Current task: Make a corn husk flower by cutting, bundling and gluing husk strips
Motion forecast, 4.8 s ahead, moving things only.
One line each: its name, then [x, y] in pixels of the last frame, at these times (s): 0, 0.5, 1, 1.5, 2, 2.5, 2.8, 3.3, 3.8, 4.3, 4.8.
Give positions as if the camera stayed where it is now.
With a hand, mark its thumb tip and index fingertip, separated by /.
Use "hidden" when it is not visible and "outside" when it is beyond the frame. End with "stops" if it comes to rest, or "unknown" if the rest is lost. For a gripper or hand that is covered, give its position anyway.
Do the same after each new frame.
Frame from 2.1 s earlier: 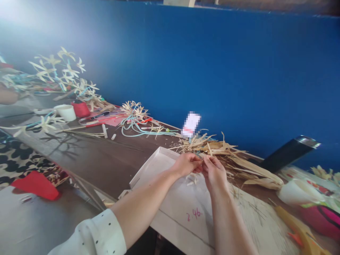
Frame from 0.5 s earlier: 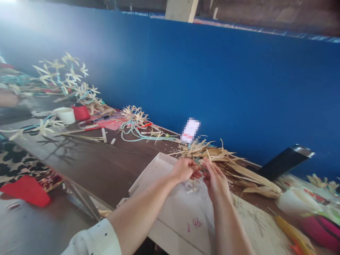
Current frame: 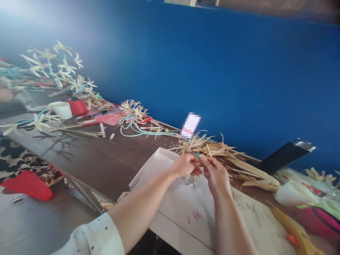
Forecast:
small bundle of corn husk strips: [199, 160] [192, 152] [192, 152] [191, 152] [195, 152] [203, 157] [204, 158] [204, 158] [206, 161] [204, 159] [202, 158]
left hand: [203, 163]/[200, 167] [191, 152]/[193, 155] [192, 151]/[193, 155] [192, 152]/[193, 155] [194, 152]/[195, 155] [202, 157]/[201, 161] [203, 158]/[202, 162] [204, 158]/[202, 162] [206, 162]/[203, 165] [203, 154]/[199, 160] [200, 152]/[197, 158]
right hand: [205, 157]/[204, 158] [199, 178]/[197, 174] [197, 176]/[198, 178] [198, 186]/[202, 188] [215, 159]/[215, 161] [210, 158]/[211, 159] [209, 158]/[210, 158] [208, 158]/[209, 159] [216, 157]/[216, 160] [215, 159]/[215, 162] [213, 160]/[213, 161]

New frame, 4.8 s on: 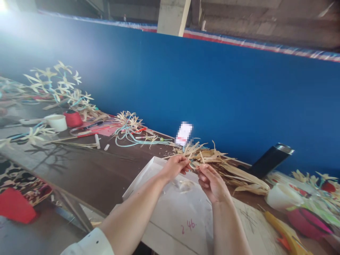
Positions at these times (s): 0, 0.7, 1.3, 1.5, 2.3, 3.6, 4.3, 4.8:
small bundle of corn husk strips: [193, 165] [188, 162] [185, 161] [185, 161] [194, 164] [196, 164] stops
left hand: [191, 160]/[189, 165] [187, 156]/[187, 159] [183, 154]/[184, 158] [183, 155]/[184, 157] [193, 163]/[192, 167] [196, 167]/[193, 172] [196, 168]/[194, 173] [195, 171]/[196, 169]
right hand: [202, 167]/[203, 168] [194, 167]/[195, 163] [190, 168]/[189, 168] [188, 171]/[187, 170] [199, 164]/[199, 163] [199, 165]/[198, 163] [199, 164]/[198, 165] [200, 164]/[199, 166]

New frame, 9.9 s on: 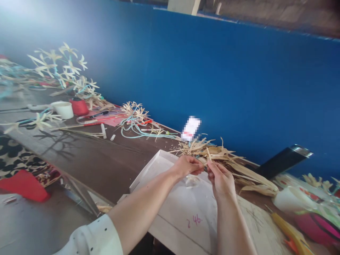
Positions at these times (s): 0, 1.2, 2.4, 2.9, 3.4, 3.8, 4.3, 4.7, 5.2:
yellow hot glue gun: [293, 234] [293, 234] [293, 234] [299, 242] [303, 238] [300, 228] [281, 226] [268, 223] [273, 209]
right hand: [209, 161]/[208, 164] [209, 161]/[208, 164] [291, 226]/[291, 225] [293, 247]/outside outside [293, 247]/[308, 249] [272, 244]/[288, 247] [263, 242]/[277, 238] [264, 223]/[267, 222]

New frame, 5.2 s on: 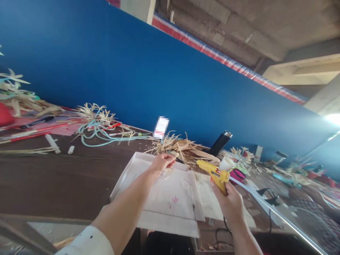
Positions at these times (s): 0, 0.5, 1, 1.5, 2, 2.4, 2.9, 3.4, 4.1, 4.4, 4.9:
yellow hot glue gun: [215, 173] [194, 137] [182, 150] stops
small bundle of corn husk strips: [174, 155] [163, 145] [159, 145] [161, 146] stops
left hand: [177, 158]/[175, 160] [165, 145]/[164, 149] stops
right hand: [212, 183]/[214, 182] [188, 143]/[189, 142] [175, 157]/[176, 157] [175, 158]/[177, 161] stops

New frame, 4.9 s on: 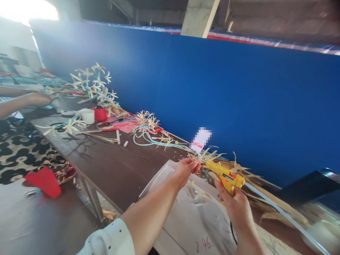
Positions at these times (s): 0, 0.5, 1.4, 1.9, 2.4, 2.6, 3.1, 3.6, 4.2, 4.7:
yellow hot glue gun: [227, 176] [229, 175] outside outside outside stops
small bundle of corn husk strips: [199, 161] [199, 161] [201, 163] [202, 165] [202, 165] [203, 166] [205, 168] [208, 170] [208, 172] [210, 172]
left hand: [200, 160]/[199, 164] [200, 159]/[199, 163] [204, 163]/[202, 166] [205, 165]/[203, 167] [205, 164]/[204, 168] [205, 163]/[204, 168] [206, 165]/[204, 169] [209, 169]/[206, 173] [211, 171]/[207, 174] [210, 172]/[207, 175]
right hand: [216, 181]/[218, 191] [217, 180]/[221, 191] outside outside unknown

